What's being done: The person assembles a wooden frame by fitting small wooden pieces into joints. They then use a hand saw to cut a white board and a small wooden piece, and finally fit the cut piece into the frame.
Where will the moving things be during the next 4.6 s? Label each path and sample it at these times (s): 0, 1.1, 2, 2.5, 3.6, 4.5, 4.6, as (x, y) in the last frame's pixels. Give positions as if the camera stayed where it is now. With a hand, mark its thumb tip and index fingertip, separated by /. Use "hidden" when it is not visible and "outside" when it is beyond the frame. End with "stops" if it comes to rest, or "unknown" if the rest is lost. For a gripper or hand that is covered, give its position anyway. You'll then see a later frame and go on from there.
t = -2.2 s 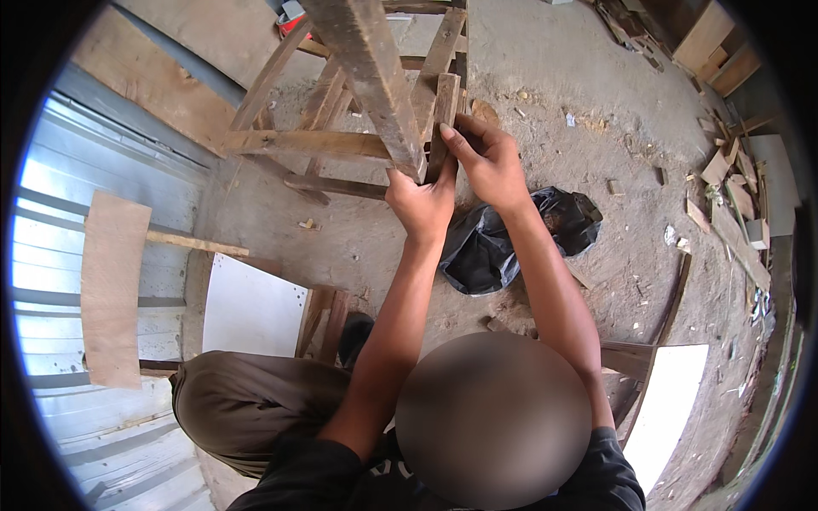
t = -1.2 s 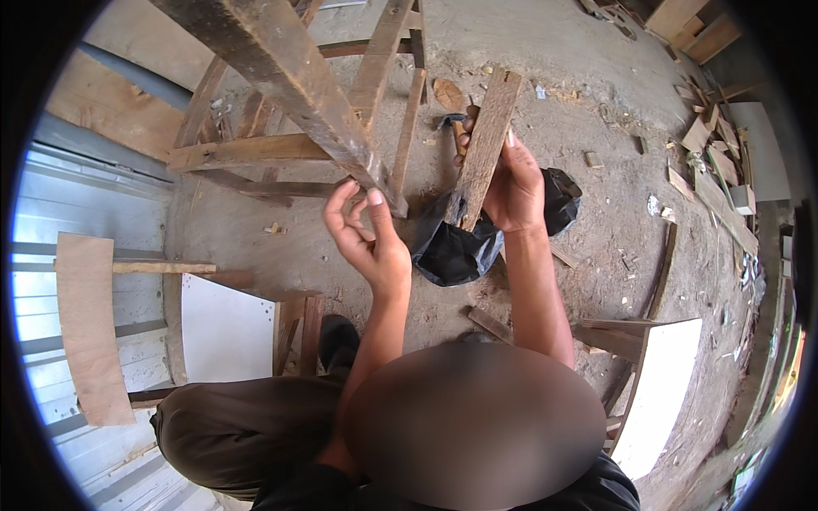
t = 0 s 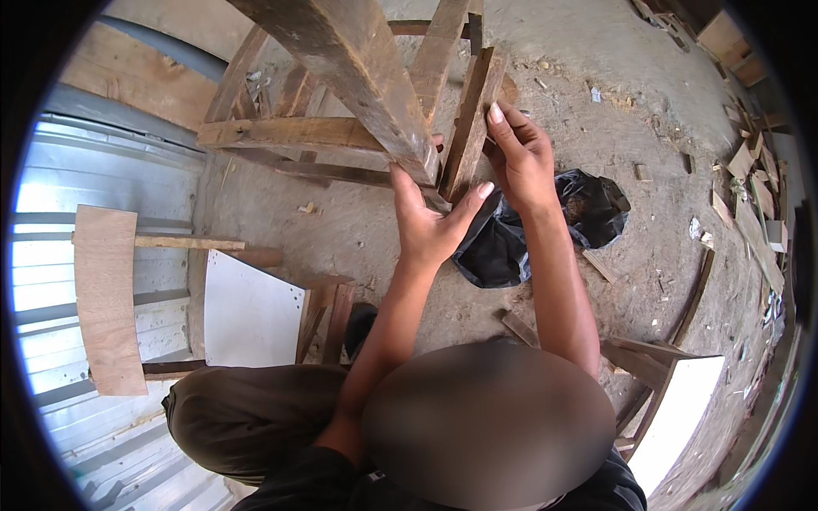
short wooden piece: (472, 125) (463, 123) (458, 110) (453, 106) stops
left hand: (489, 190)/(422, 135) (477, 179)/(426, 140) (468, 161)/(438, 133) (459, 146)/(447, 143) (461, 141)/(447, 137) (460, 139)/(449, 143) (460, 140)/(450, 144)
right hand: (492, 109)/(476, 101) (474, 108)/(467, 100) (462, 111)/(467, 91) (457, 111)/(464, 91) (454, 127)/(460, 115) stops

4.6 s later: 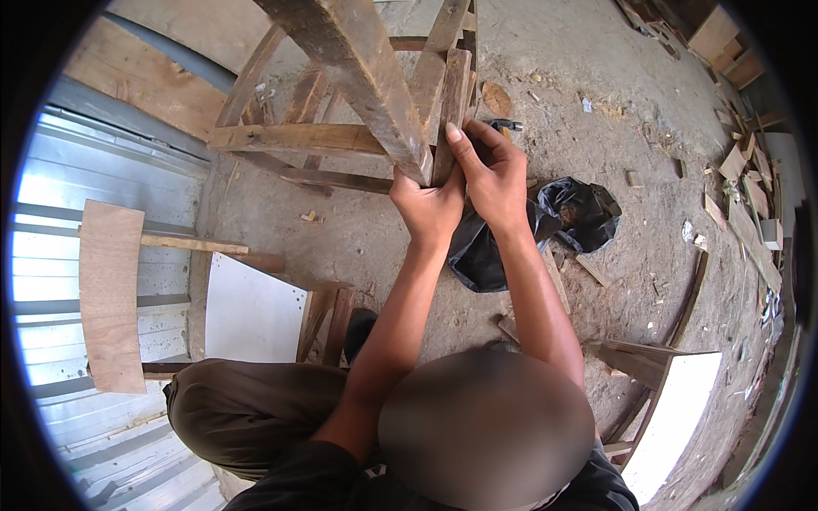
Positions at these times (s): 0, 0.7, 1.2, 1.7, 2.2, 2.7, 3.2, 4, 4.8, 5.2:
short wooden piece: (451, 112) (513, 141) (581, 248) (618, 273) (657, 430) (626, 475) (631, 471) (614, 486) (610, 483) (606, 482)
hand saw with orange handle: hidden hidden hidden (547, 503) (547, 503) (536, 509) outside outside outside outside
left hand: (454, 149)/(445, 152) (443, 207)/(414, 185) (558, 249)/(586, 216) (601, 275)/(622, 261) (656, 412)/(671, 424) (623, 472)/(637, 469) (625, 472)/(639, 467) (611, 485)/(622, 484) (614, 485)/(623, 478) (625, 487)/(624, 473)
right hand: (450, 134)/(456, 127) (533, 142)/(502, 136) (591, 226)/(568, 243) (576, 332)/(575, 323) (542, 436)/(542, 435) (486, 470)/(487, 489) outside outside outside outside

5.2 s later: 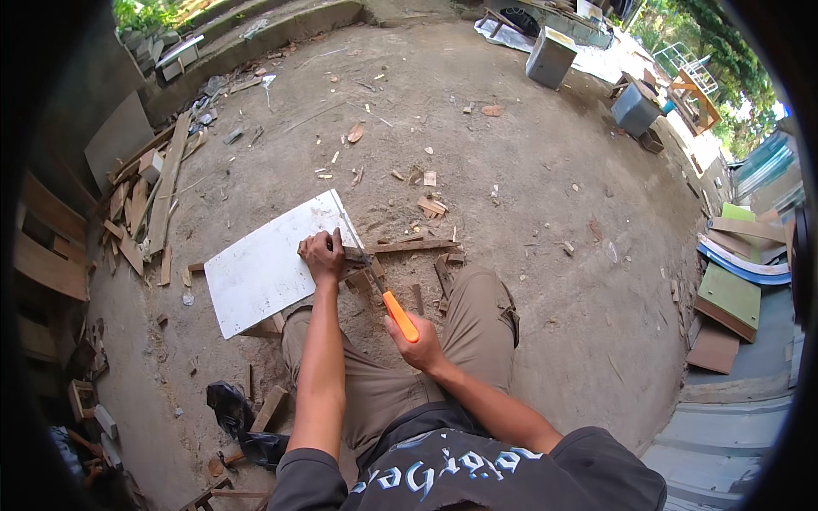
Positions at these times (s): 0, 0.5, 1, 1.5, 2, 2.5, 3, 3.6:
hand saw with orange handle: (382, 285) (371, 288) (380, 281) (364, 295) (362, 301) (360, 309) stops
left hand: (338, 231)/(332, 243) (330, 241)/(320, 231) (332, 238)/(321, 224) (335, 235)/(331, 228) stops
right hand: (388, 322)/(398, 331) (388, 321)/(392, 326) (406, 316)/(407, 325) (400, 326)/(406, 335) (401, 332)/(407, 341) (407, 342)/(414, 352) (409, 345)/(417, 356) (417, 350)/(421, 357)

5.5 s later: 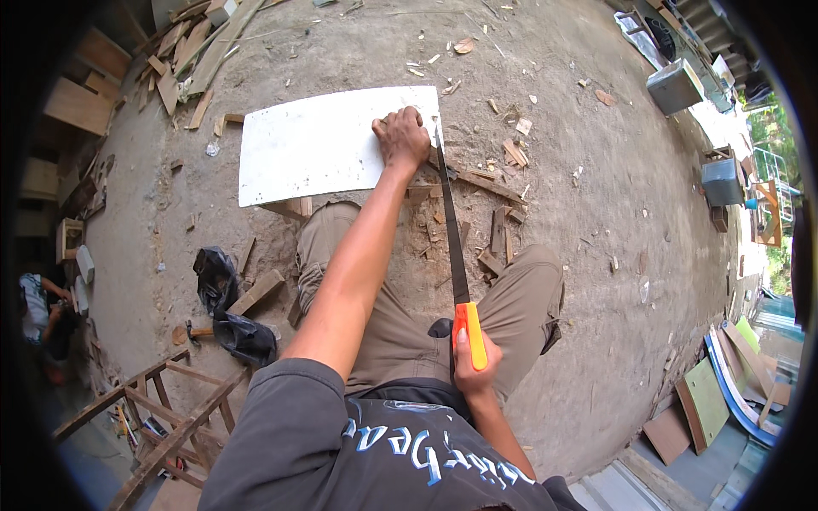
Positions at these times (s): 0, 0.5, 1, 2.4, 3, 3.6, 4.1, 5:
hand saw with orange handle: (456, 262) (451, 227) (454, 228) (457, 236) (462, 232) (462, 273) (459, 232) (461, 268)
left hand: (415, 126)/(416, 118) (421, 125)/(419, 116) (434, 124)/(427, 125) (434, 124)/(429, 127) (437, 130)/(433, 133) (437, 132)/(433, 135) (440, 129)/(432, 135) (436, 118)/(431, 128)
right hand: (460, 330)/(459, 337) (455, 287)/(452, 302) (453, 291)/(450, 303) (456, 305)/(454, 313) (460, 308)/(456, 321) (464, 330)/(457, 344) (459, 303)/(453, 319) (458, 327)/(454, 336)

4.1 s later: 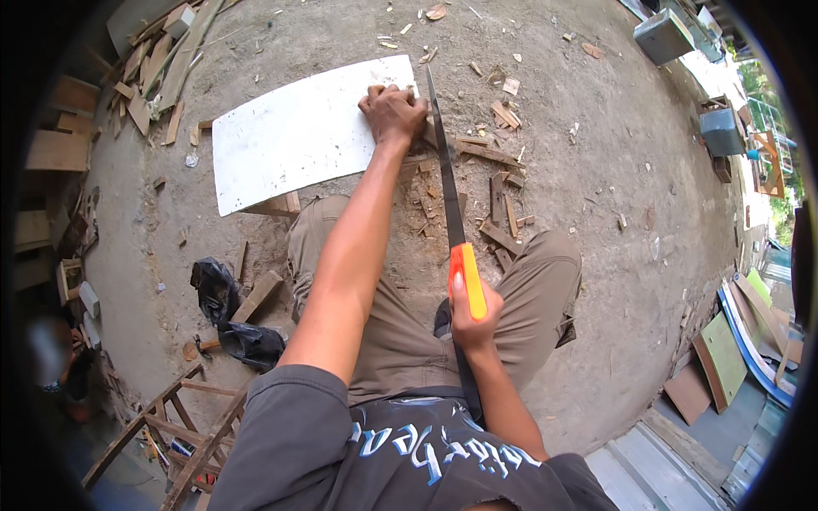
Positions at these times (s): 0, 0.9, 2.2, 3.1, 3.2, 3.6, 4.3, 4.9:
hand saw with orange handle: (452, 211) (460, 250) (451, 202) (459, 251) (458, 198) (456, 194) (458, 179) (458, 238)
left hand: (420, 102)/(412, 109) (414, 91)/(411, 103) (417, 82)/(410, 97) (418, 85)/(412, 103) (416, 84)/(411, 101) (419, 86)/(417, 104) (422, 86)/(418, 103) (415, 81)/(411, 95)
right hand: (461, 288)/(457, 305) (463, 314)/(460, 324) (455, 284)/(455, 295) (461, 322)/(457, 324) (459, 281)/(455, 294) (461, 273)/(458, 290) (461, 256)/(459, 268) (459, 312)/(464, 327)

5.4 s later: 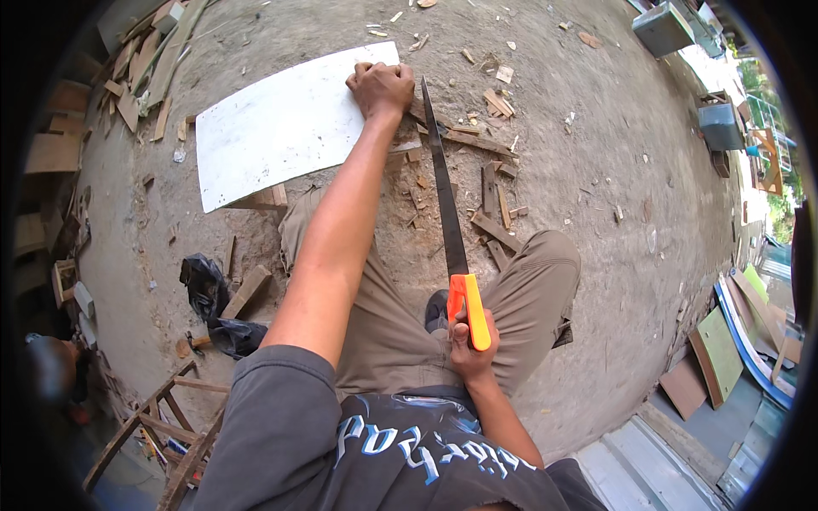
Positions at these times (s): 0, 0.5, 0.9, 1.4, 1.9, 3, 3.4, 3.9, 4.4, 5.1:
hand saw with orange handle: (451, 233) (448, 231) (448, 237) (443, 177) (447, 231) (448, 239) (447, 238) (443, 172) (441, 210) (437, 191)
right hand: (454, 323)/(457, 317) (444, 302)/(449, 305) (447, 310)/(450, 308) (444, 266)/(442, 280) (448, 305)/(445, 315) (446, 315)/(447, 308) (446, 308)/(448, 305) (435, 265)/(437, 267) (440, 287)/(440, 285) (438, 265)/(441, 273)

